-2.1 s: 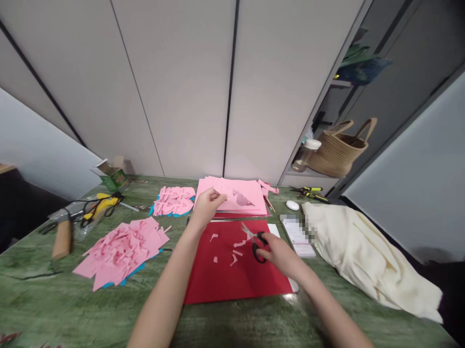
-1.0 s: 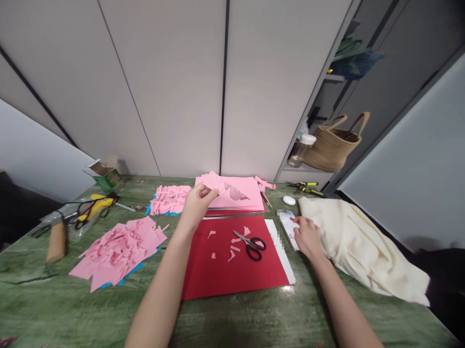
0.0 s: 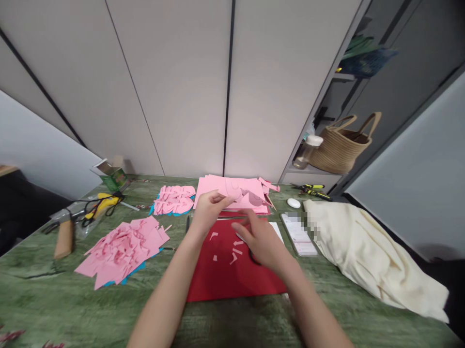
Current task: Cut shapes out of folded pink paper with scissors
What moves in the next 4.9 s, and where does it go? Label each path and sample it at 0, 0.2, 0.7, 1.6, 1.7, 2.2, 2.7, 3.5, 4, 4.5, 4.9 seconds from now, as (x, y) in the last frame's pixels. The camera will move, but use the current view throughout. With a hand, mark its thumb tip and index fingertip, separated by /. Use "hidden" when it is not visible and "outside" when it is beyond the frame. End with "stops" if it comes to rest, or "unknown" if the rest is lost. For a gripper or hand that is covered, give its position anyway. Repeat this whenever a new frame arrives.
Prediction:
black-handled scissors: (253, 248) (253, 248) (253, 248) (252, 247) (252, 247) (259, 235) (258, 215) (255, 222) (263, 229) (260, 227) (259, 224)
partly cut folded pink paper: (237, 195) (246, 199) (251, 206) (219, 183) (220, 183) (226, 196) (227, 199) (227, 200) (230, 207) (235, 210) (239, 210)
left hand: (235, 197)/(235, 199) (244, 201)/(246, 200) (245, 204)/(247, 200) (215, 185)/(214, 187) (216, 186)/(215, 187) (222, 191)/(221, 193) (224, 191)/(224, 195) (225, 190)/(222, 198) (227, 192)/(218, 201) (234, 196)/(228, 209) (234, 198)/(231, 207)
right hand: (237, 224)/(238, 216) (247, 212)/(246, 212) (257, 214)/(259, 223) (265, 258)/(259, 241) (263, 258)/(257, 240) (269, 243)/(265, 234) (264, 230)/(256, 218) (260, 227)/(255, 234) (271, 234)/(267, 244) (266, 229)/(262, 241) (266, 226)/(263, 243)

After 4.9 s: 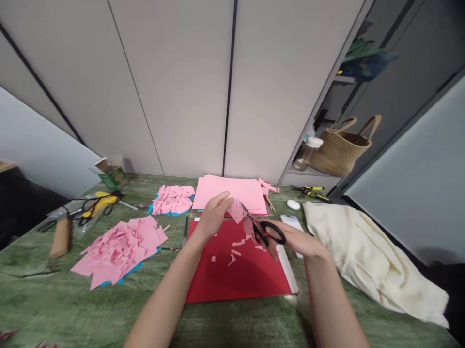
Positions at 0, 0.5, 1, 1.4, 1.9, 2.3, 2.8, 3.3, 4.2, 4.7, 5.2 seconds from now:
black-handled scissors: (258, 225) (256, 224) (256, 224) (256, 223) (261, 226) (259, 230) (258, 219) (257, 214) (251, 213) stops
partly cut folded pink paper: (238, 211) (237, 210) (237, 209) (237, 209) (230, 201) (231, 195) (240, 197) (244, 194) (240, 192) stops
left hand: (233, 198)/(230, 207) (232, 197)/(229, 208) (231, 197)/(230, 204) (231, 197)/(229, 204) (222, 190)/(218, 201) (221, 190)/(219, 201) (232, 194)/(231, 202) (233, 195)/(236, 197) (229, 194)/(233, 198) (227, 193)/(232, 197) (229, 196)/(226, 209)
right hand: (265, 227)/(262, 244) (262, 228)/(256, 239) (261, 227)/(256, 238) (261, 226)/(255, 235) (268, 228)/(257, 229) (267, 231)/(259, 238) (262, 221)/(258, 229) (262, 218)/(258, 229) (254, 217)/(250, 228) stops

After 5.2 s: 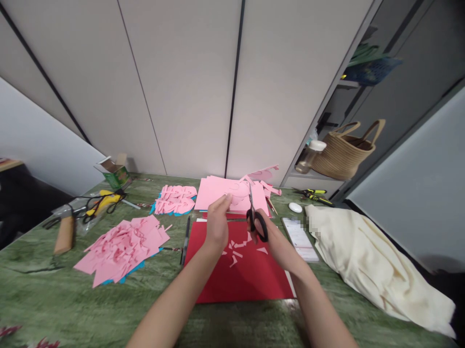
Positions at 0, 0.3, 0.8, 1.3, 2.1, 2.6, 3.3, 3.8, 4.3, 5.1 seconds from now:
left hand: (233, 197)/(230, 210) (231, 196)/(224, 209) (231, 196)/(225, 209) (230, 195)/(224, 209) (229, 193)/(224, 206) (227, 192)/(223, 207) (224, 191)/(220, 206) (224, 191)/(217, 204) (222, 190)/(215, 204) unknown
right hand: (255, 219)/(252, 228) (254, 220)/(252, 229) (252, 222)/(249, 228) (252, 222)/(249, 225) (253, 222)/(251, 229) (252, 223)/(252, 231) (253, 223)/(255, 233) (254, 224)/(256, 233) stops

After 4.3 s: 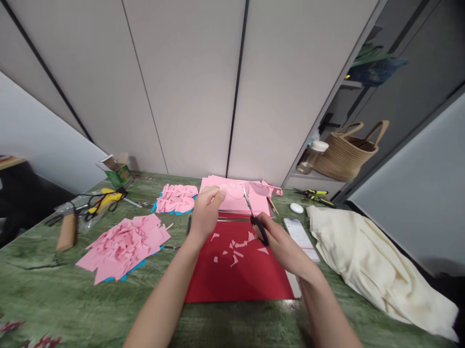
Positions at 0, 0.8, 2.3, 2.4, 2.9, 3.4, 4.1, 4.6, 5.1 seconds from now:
black-handled scissors: (255, 218) (255, 220) (254, 219) (254, 218) (255, 219) (256, 219) (278, 208) (293, 203) (285, 210)
partly cut folded pink paper: (237, 193) hidden (236, 194) (237, 195) (238, 195) (237, 195) (256, 202) (264, 208) (261, 217)
right hand: (256, 224)/(258, 233) (258, 225)/(260, 235) (256, 224)/(257, 233) (256, 224)/(256, 232) (258, 225)/(255, 231) (258, 225)/(255, 233) (265, 210)/(271, 205) (273, 210)/(282, 203) (269, 217)/(277, 209)

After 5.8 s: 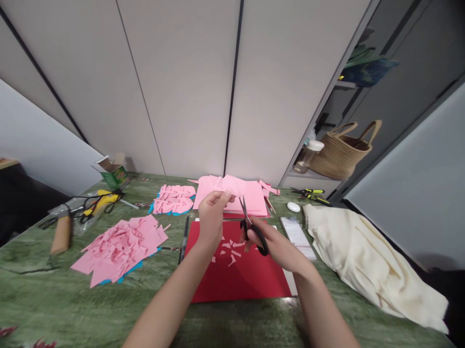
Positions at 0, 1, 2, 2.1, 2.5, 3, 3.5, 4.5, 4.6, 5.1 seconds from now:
partly cut folded pink paper: (227, 189) (235, 192) (235, 191) (235, 190) (235, 190) (233, 190) (233, 190) (238, 194) stops
left hand: (230, 192)/(231, 197) (238, 195)/(240, 202) (238, 194)/(240, 202) (238, 194)/(240, 201) (237, 194)/(239, 201) (236, 193)/(239, 201) (236, 193)/(238, 201) (242, 197)/(241, 206) stops

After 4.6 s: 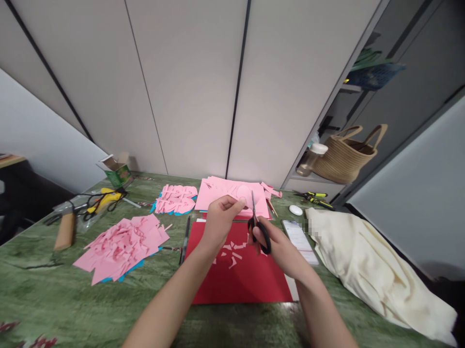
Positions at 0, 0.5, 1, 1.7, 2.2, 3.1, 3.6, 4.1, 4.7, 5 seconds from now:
left hand: (245, 199)/(244, 208) (245, 200)/(243, 208) (245, 200)/(242, 209) (241, 201)/(238, 208) (246, 204)/(241, 211) (246, 204)/(239, 212) (244, 204)/(239, 211) (242, 201)/(238, 209) (240, 200)/(236, 207) (237, 198)/(234, 205)

